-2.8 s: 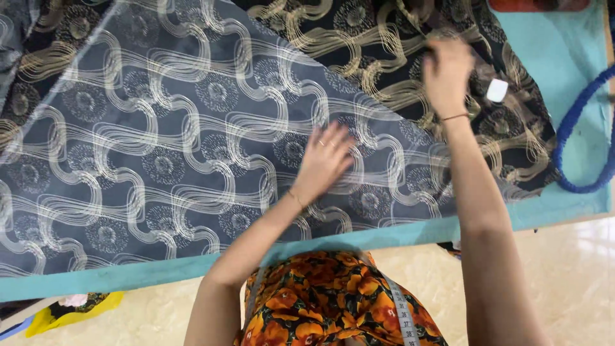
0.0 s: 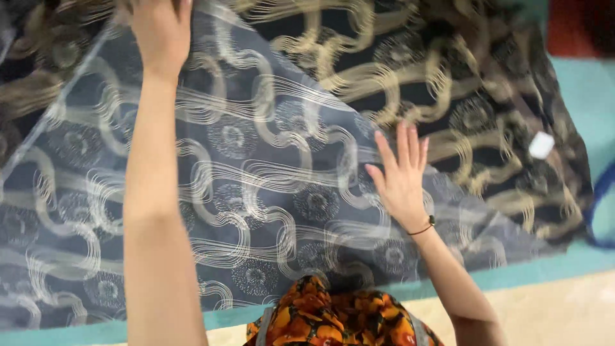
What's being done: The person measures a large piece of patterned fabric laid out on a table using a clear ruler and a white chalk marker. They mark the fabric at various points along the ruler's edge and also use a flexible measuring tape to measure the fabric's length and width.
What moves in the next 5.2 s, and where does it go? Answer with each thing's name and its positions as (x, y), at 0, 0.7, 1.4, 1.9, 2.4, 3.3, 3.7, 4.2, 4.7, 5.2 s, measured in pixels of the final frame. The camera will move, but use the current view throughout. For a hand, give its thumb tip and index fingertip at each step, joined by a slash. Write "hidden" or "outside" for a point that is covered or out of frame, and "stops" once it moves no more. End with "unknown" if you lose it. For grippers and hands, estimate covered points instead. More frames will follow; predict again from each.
white tailor's chalk: (541, 145) (541, 145) hidden hidden (541, 139) (570, 218) (432, 280) (510, 230) (504, 201) (491, 199)
clear ruler: (514, 101) hidden hidden hidden hidden (523, 170) (417, 179) (439, 206) (440, 208) (435, 211)
right hand: (368, 168)/(379, 135) (475, 227)/(496, 212) outside/(404, 311) (412, 308)/(399, 277) (528, 137)/(536, 133) (526, 196)/(522, 193) (403, 264)/(402, 264) (471, 211)/(467, 212) (470, 182)/(484, 172) (455, 178)/(471, 175)

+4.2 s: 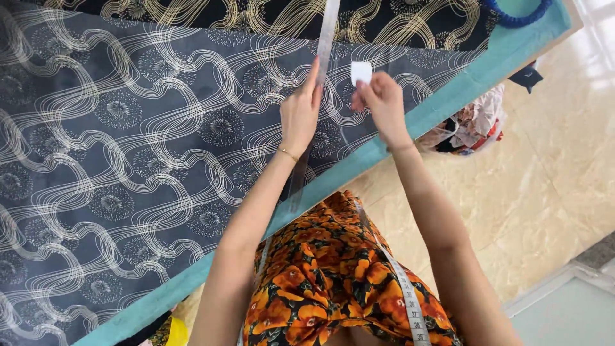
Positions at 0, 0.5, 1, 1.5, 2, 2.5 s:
white tailor's chalk: (360, 73) (353, 50) (338, 55) (338, 51) (357, 72) (334, 134)
clear ruler: (315, 91) (321, 93) (321, 99) (322, 94) (323, 79) (308, 45)
left hand: (320, 86)/(314, 55) (322, 88)/(318, 60) (321, 89)/(315, 60) (317, 94)/(316, 60) (322, 88)/(315, 58) (312, 61)/(269, 26)
right hand: (361, 81)/(360, 85) (353, 53)/(360, 35) (335, 58)/(346, 45) (337, 53)/(346, 38) (354, 78)/(360, 65) (340, 136)/(337, 137)

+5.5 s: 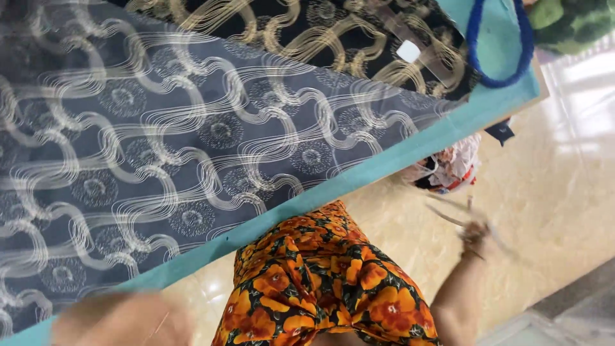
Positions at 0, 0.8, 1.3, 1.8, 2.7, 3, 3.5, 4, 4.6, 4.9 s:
white measuring tape: (466, 216) (413, 192) (365, 96) (355, 72) (227, 89) (228, 84) (205, 57) (204, 46) (179, 37) (187, 40)
left hand: outside/(185, 330) (374, 214)/(379, 214) (136, 94)/(134, 96) (180, 64)/(175, 65) (179, 81)/(182, 79) (84, 30)/(78, 31) outside unknown
right hand: (490, 221)/(481, 224) (452, 174)/(444, 160) outside/(614, 114) outside (306, 100)/(301, 100) (371, 118)/(371, 124) (335, 109)/(339, 109) (335, 107)/(338, 104) (339, 104)/(343, 100) (336, 102)/(339, 91)

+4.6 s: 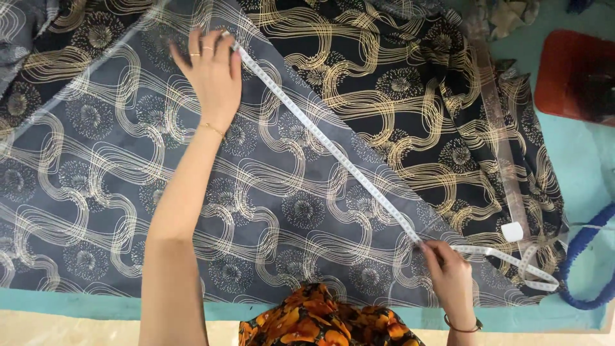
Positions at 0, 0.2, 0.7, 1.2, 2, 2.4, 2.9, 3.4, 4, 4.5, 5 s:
white measuring tape: (351, 168) (356, 172) (354, 173) (355, 170) (348, 159) (345, 159) (351, 162) (348, 163) (348, 163) (350, 162) (355, 157)
left hand: (235, 51)/(230, 35) (238, 62)/(245, 53) (242, 65)/(240, 53) (236, 57)/(238, 54) unknown
right hand: (424, 248)/(427, 244) (423, 246)/(429, 237) (434, 241)/(436, 238) (441, 239)/(440, 236) (434, 244)/(430, 239) (433, 238)/(430, 236) (438, 241)/(441, 240) (441, 235)/(449, 237) (440, 236)/(448, 237) (444, 236)/(452, 238) (449, 231)/(457, 232)

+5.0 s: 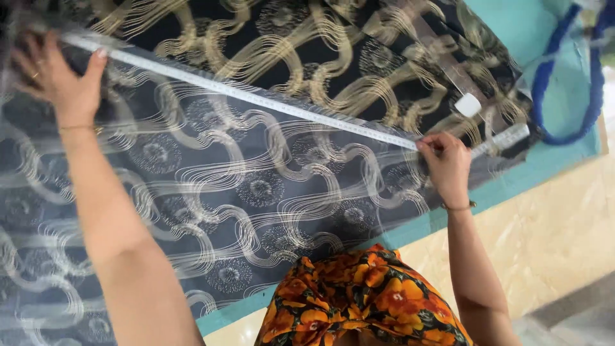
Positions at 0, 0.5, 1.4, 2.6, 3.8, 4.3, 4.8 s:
white tailor's chalk: (467, 106) (467, 106) (467, 106) (463, 72) hidden hidden outside
white measuring tape: (293, 111) (293, 108) (299, 114) (320, 82) (196, 23) (204, 32) (233, 51)
left hand: (104, 60)/(54, 35) (113, 45)/(61, 19) (98, 66)/(64, 48) outside outside outside outside
right hand: (417, 144)/(425, 141) (422, 145)/(429, 144) (421, 146)/(429, 146) (466, 80)/(475, 78) unknown

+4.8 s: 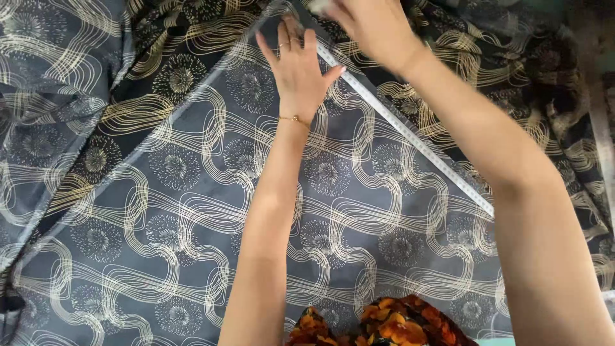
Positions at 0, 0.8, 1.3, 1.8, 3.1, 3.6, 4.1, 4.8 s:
white tailor's chalk: (319, 6) (611, 339) (587, 318) (590, 321) (569, 299) (595, 281) (339, 122) (255, 95)
white measuring tape: (418, 144) (466, 220) (441, 216) (445, 224) (440, 234) (441, 221) (411, 201) (375, 177)
left hand: (343, 66)/(305, 29) (304, 81)/(292, 61) (263, 93)/(254, 80) unknown
right hand: (332, 10)/(327, 5) (607, 339)/(604, 343) (574, 312)/(585, 313) (577, 316)/(582, 316) (555, 298)/(564, 299) (581, 276)/(591, 282) (343, 125)/(343, 115) (264, 90)/(266, 88)

